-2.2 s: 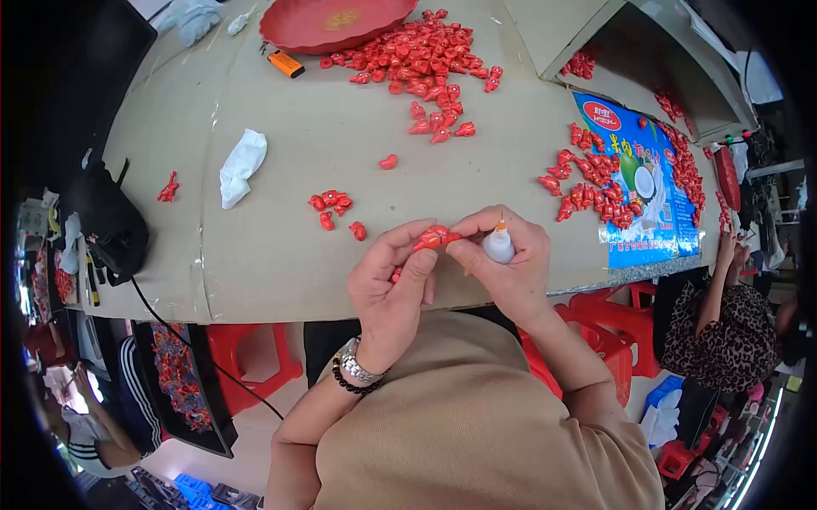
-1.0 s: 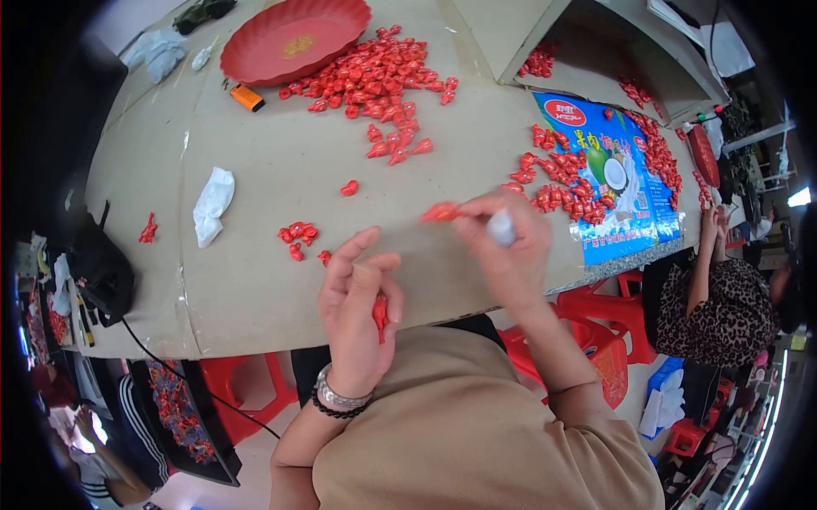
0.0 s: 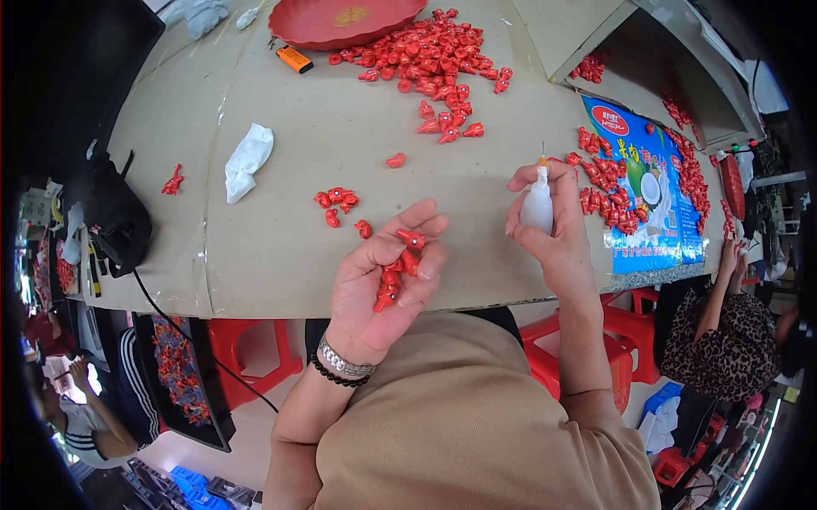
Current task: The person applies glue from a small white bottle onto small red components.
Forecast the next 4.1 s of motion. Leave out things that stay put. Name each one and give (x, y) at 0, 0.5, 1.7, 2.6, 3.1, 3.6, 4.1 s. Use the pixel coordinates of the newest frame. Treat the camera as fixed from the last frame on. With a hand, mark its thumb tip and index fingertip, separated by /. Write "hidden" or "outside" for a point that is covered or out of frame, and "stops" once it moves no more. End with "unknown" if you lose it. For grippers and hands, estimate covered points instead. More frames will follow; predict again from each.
small white glue bottle: (537, 204) (533, 204) (509, 249) (500, 245) (504, 244) (515, 248) (510, 250)
handful of red components: (392, 282) (401, 281) (408, 286) (408, 286) (409, 288) (408, 293) (407, 296)
left hand: (393, 230)/(429, 206) (415, 228)/(436, 206) (401, 223)/(427, 229) (405, 224)/(431, 230) (409, 227)/(428, 230) (415, 230)/(424, 223) (415, 232)/(416, 219)
right hand: (519, 224)/(529, 176) (521, 217)/(520, 183) (507, 267)/(524, 246) (492, 263)/(510, 242) (495, 261)/(514, 243) (511, 268)/(531, 247) (501, 267)/(520, 246)

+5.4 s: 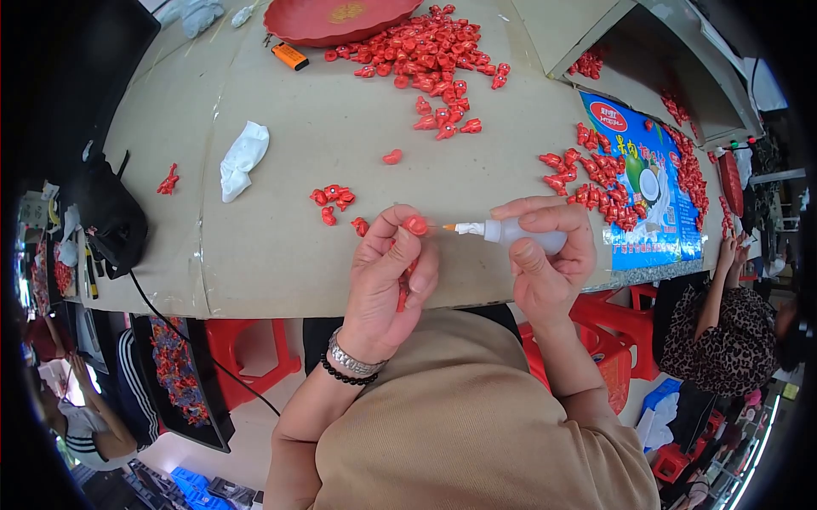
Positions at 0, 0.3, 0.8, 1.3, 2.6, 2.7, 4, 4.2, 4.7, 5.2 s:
small white glue bottle: (514, 233) (511, 227) (513, 225) (506, 224) (525, 184) (526, 180) (480, 200) (496, 194) (507, 205) (503, 218)
handful of red components: (403, 291) (404, 290) (404, 291) (408, 293) (407, 294) (407, 294) (406, 295) (408, 296) (404, 262) (406, 268)
red cone-shaped component: (415, 226) (413, 225) (413, 226) (422, 229) (422, 230) (423, 230) (423, 235) (425, 234) (435, 240) (437, 245)
small rounded red piece: (392, 157) (392, 157) (392, 157) (392, 157) (392, 157) (392, 157) hidden hidden (463, 227) (453, 240)
left hand: (407, 229)/(416, 218) (405, 228)/(414, 217) (406, 228)/(413, 216) (412, 231)/(420, 221) (412, 231)/(422, 225) (412, 232)/(422, 226) (411, 237)/(421, 231) (413, 237)/(423, 231) (429, 243)/(434, 235) (435, 250)/(435, 243)
right hand: (517, 240)/(533, 222) (515, 227)/(528, 214) (513, 223)/(528, 210) (507, 225)/(524, 212) (523, 193)/(531, 164) (518, 189)/(527, 159) (479, 202)/(478, 190) (482, 198)/(484, 182) (465, 225)/(472, 214) (458, 234)/(463, 228)

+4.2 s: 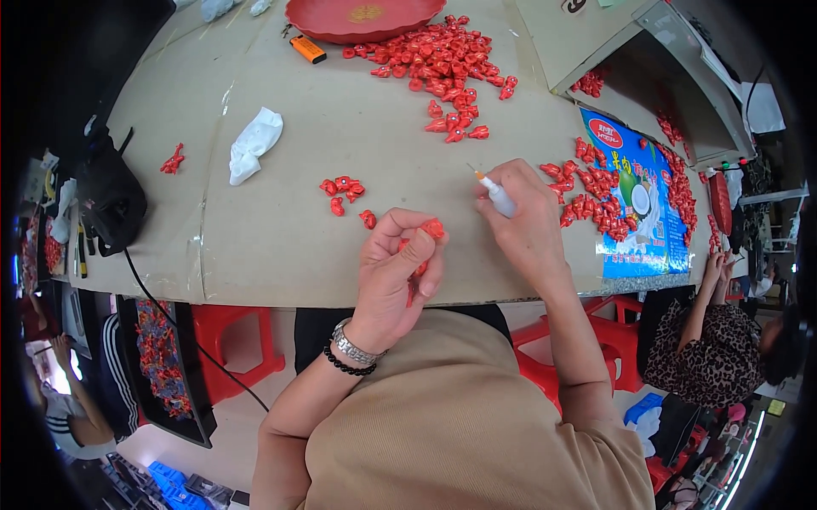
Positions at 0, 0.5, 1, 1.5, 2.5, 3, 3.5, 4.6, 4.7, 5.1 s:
small white glue bottle: (499, 198) (511, 208) (506, 219) (523, 220) (554, 235) (552, 219) (550, 211) (546, 192) stops
handful of red components: (412, 288) (410, 256) (412, 262) (439, 253) hidden hidden hidden hidden hidden hidden
red cone-shaped component: (433, 229) (442, 236) (443, 241) (472, 237) (524, 243) (505, 231) (501, 222) (499, 198) stops
small rounded red piece: hidden (472, 223) (462, 235) (480, 230) (495, 234) (502, 236) (496, 229) hidden hidden hidden
left hand: (421, 231)/(430, 227) (436, 238)/(441, 231) (442, 245)/(441, 240) (465, 240)/(458, 231) (511, 256)/(485, 258) (503, 247)/(481, 243) (493, 238)/(477, 235) (493, 220)/(473, 217) (491, 220)/(471, 219) (497, 223)/(474, 218)
right hand: (485, 201)/(489, 186) (471, 223)/(478, 214) (463, 232)/(468, 227) (486, 228)/(499, 226) (537, 251)/(544, 234) (516, 231)/(537, 219) (516, 218)/(532, 213) (522, 188)/(525, 187) stops

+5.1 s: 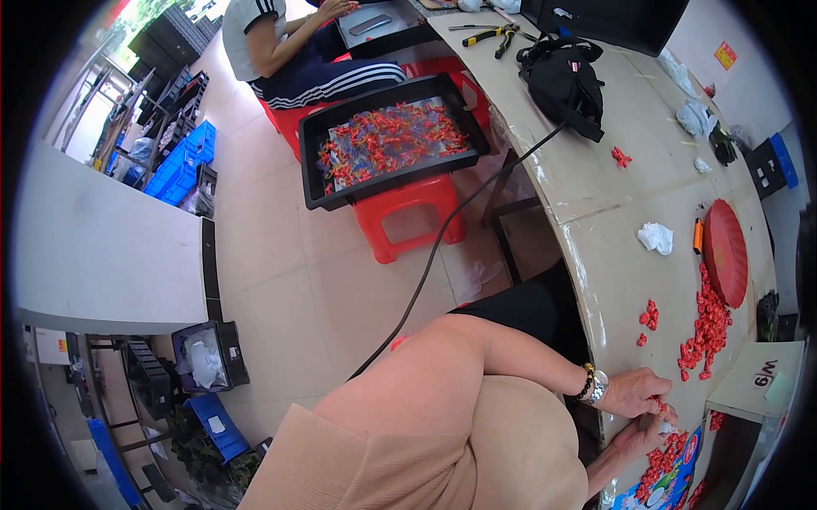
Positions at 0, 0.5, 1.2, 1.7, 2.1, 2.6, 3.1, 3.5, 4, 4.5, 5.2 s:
small white glue bottle: (666, 428) (667, 431) (673, 433) (675, 419) (676, 414) (677, 415) (671, 414) (667, 413) (673, 433) (676, 420) (689, 398)
red cone-shaped component: (661, 407) (663, 411) (667, 411) (666, 398) (667, 394) (665, 394) (660, 391) (652, 393) (665, 413) hidden hidden
red cone-shaped component: hidden hidden hidden hidden hidden hidden hidden hidden (650, 381) (661, 355) (663, 359)
left hand: (657, 412)/(654, 398) (657, 415)/(652, 401) (663, 412)/(653, 400) (668, 396)/(656, 389) (666, 394)/(656, 386) (664, 396)/(658, 387) (661, 391)/(653, 386) (653, 394)/(655, 388) (658, 371)/(662, 375) (665, 332)/(665, 363) (664, 348)/(667, 358)
right hand: (664, 413)/(664, 415) (664, 417)/(663, 418) (667, 417)/(667, 420) (672, 389)/(672, 393) (672, 380)/(673, 385) (669, 374)/(671, 377) (661, 381)/(662, 385) (658, 396)/(660, 403) (669, 419)/(671, 422) (667, 411)/(685, 403) (686, 398)/(694, 399)

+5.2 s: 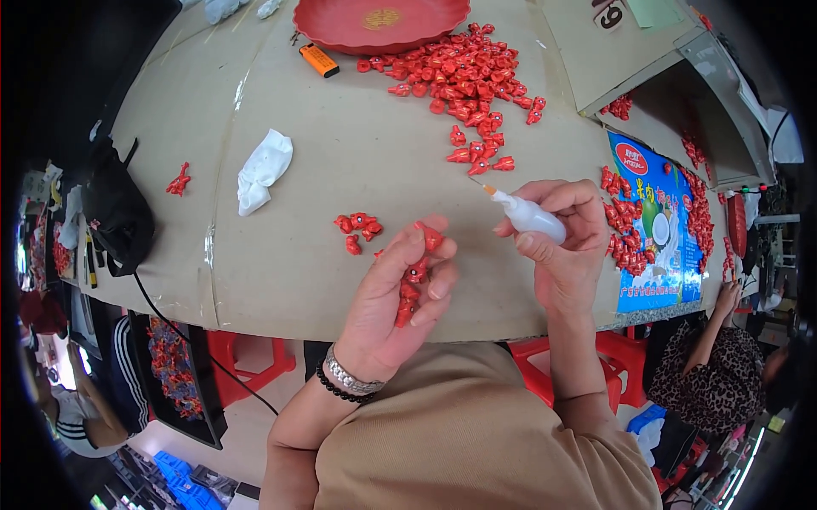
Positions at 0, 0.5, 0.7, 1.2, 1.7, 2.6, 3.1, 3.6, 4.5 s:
small white glue bottle: (531, 218) (550, 239) (541, 244) (525, 249) (522, 247) (528, 247) stops
handful of red components: (410, 293) (414, 292) (422, 293) (426, 297) (426, 298) (425, 304) stops
left hand: (412, 233)/(438, 224) (419, 228)/(441, 232) (424, 229)/(444, 235) (418, 228)/(451, 234) (419, 228)/(452, 237) (430, 236)/(445, 226) (430, 238)/(435, 228) (430, 239)/(430, 227) (427, 239)/(439, 226)
right hand: (523, 234)/(543, 200) (561, 259)/(569, 229) (544, 265)/(558, 235) (516, 272)/(536, 246) (512, 269)/(533, 244) (520, 267)/(541, 244) (535, 272)/(552, 248) (525, 269)/(541, 247) (525, 267)/(543, 242)

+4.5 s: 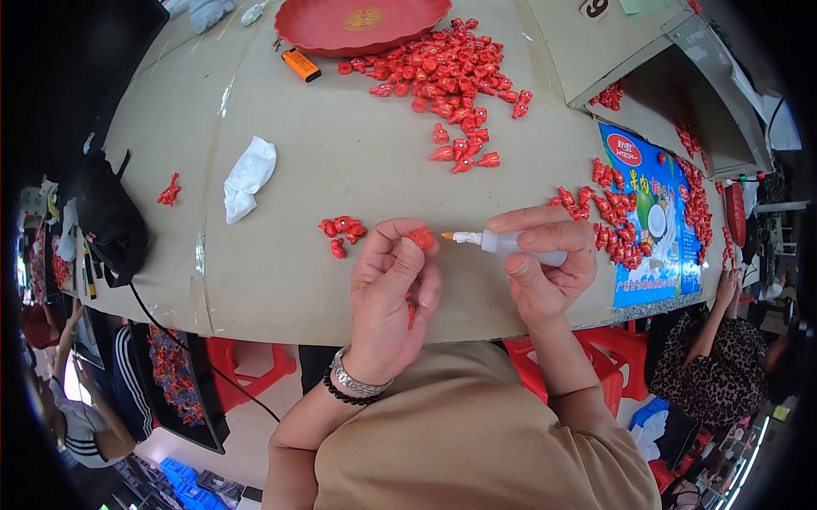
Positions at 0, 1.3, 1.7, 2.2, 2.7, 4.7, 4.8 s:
small white glue bottle: (513, 245) (525, 233) (532, 229) (516, 233) (519, 232) (531, 206) (530, 206)
handful of red components: (411, 311) (412, 309) (405, 304) (404, 308) (406, 308) (426, 328) (428, 333)
red cone-shaped component: (421, 238) (427, 240) (413, 230) (411, 235) (413, 235) (450, 262) (456, 269)
left hand: (409, 239)/(421, 226) (414, 237)/(430, 236) (405, 236)/(414, 226) (400, 239)/(409, 229) (403, 238)/(412, 228) (437, 262)/(451, 253) (444, 267)/(460, 258)
right hand: (508, 266)/(527, 239) (532, 243)/(547, 225) (546, 228)/(554, 213) (530, 232)/(533, 216) (533, 233)/(537, 216) (530, 222)/(545, 186) (524, 222)/(542, 184)

